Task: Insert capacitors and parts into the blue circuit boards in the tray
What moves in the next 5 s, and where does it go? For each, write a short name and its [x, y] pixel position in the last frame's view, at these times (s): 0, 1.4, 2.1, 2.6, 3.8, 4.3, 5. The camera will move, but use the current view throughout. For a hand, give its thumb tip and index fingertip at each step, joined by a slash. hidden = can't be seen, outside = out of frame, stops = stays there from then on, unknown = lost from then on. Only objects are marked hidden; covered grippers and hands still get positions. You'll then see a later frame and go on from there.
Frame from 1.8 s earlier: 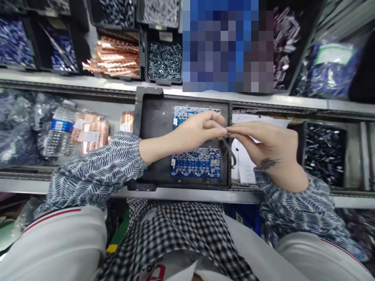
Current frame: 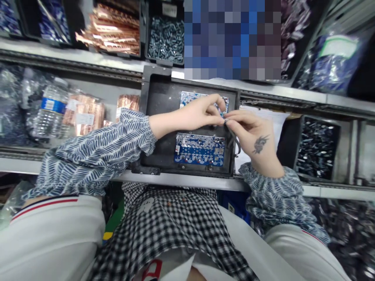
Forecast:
small dark capacitor: hidden [230, 129] [229, 101] [226, 103] hidden hidden hidden
left hand: [222, 126]/[225, 116] [228, 128]/[229, 123] [181, 54]/[178, 46] unknown
right hand: [227, 121]/[224, 124] [232, 141]/[235, 125] [230, 104]/[226, 105] [227, 106]/[227, 104] [229, 148]/[228, 148] [227, 143]/[225, 145] [226, 145]/[225, 144]

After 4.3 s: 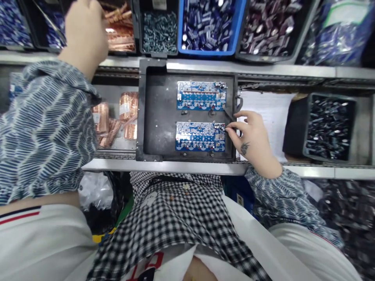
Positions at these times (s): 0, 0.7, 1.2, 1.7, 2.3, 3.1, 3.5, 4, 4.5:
bunch of copper strips: hidden [208, 60] [214, 73] [207, 71] [176, 66] [190, 104] hidden hidden hidden
notched copper strip: hidden hidden [226, 77] [220, 82] [199, 96] [200, 92] stops
notched copper strip: hidden hidden hidden hidden hidden [205, 109] [198, 134] stops
left hand: [105, 19]/[98, 14] [191, 70]/[194, 77] [204, 88]/[205, 94] [201, 82]/[200, 93] [167, 70]/[172, 76] [189, 111]/[191, 121] [168, 112]/[169, 114] [181, 116]/[187, 116] unknown
right hand: [227, 128]/[226, 130] [227, 129]/[225, 129] [219, 76]/[212, 79] [215, 78]/[211, 86] [195, 100]/[191, 102] [199, 121]/[188, 119] [203, 134]/[193, 133] [204, 141]/[199, 138] [203, 146]/[196, 145]

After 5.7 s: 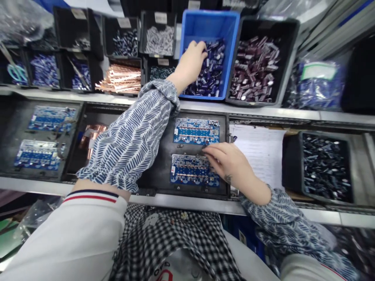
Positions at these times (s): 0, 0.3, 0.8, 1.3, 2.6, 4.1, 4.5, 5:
handful of blue capacitors: hidden [204, 104] [210, 167] [209, 171] [214, 164] [215, 163] [214, 162] [218, 185]
blue cylindrical capacitor: hidden hidden [220, 158] [215, 133] [222, 142] stops
left hand: [206, 53]/[209, 54] [208, 94]/[215, 96] [219, 153]/[219, 159] [218, 159]/[215, 159] [225, 151]/[220, 164] [217, 152]/[211, 168] [218, 150]/[210, 166] [226, 184]/[232, 185]
right hand: [208, 154]/[202, 151] [222, 141]/[225, 124] [221, 153]/[215, 151] [217, 133]/[211, 134] [221, 141]/[223, 144] [220, 141]/[223, 143] [220, 152]/[217, 145] [230, 138]/[231, 135]

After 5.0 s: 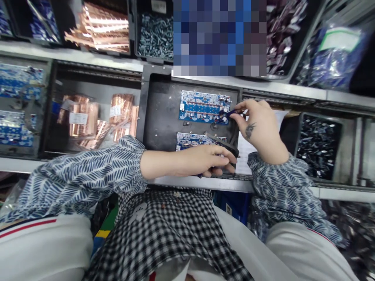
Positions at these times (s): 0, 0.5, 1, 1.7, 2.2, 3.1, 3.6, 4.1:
handful of blue capacitors: [218, 162] [213, 148] [210, 147] [208, 180] [204, 180] [210, 182] hidden hidden
blue cylindrical capacitor: hidden hidden [216, 144] [231, 118] stops
blue cylindrical capacitor: hidden hidden hidden [220, 168] [217, 167] [221, 154] stops
blue cylindrical capacitor: hidden hidden hidden hidden hidden [211, 182] [222, 164] [217, 163]
left hand: [226, 162]/[233, 162] [221, 133]/[219, 145] [221, 134]/[219, 146] [217, 169]/[224, 174] [212, 166]/[213, 173] [211, 175]/[207, 180] [205, 60]/[208, 55] [201, 43]/[211, 31]
right hand: [232, 115]/[234, 112] [231, 115]/[230, 114] [220, 144]/[216, 138] [231, 121]/[231, 119] [216, 169]/[211, 160] [216, 173]/[214, 159] [221, 165]/[224, 163] [220, 167]/[218, 166]

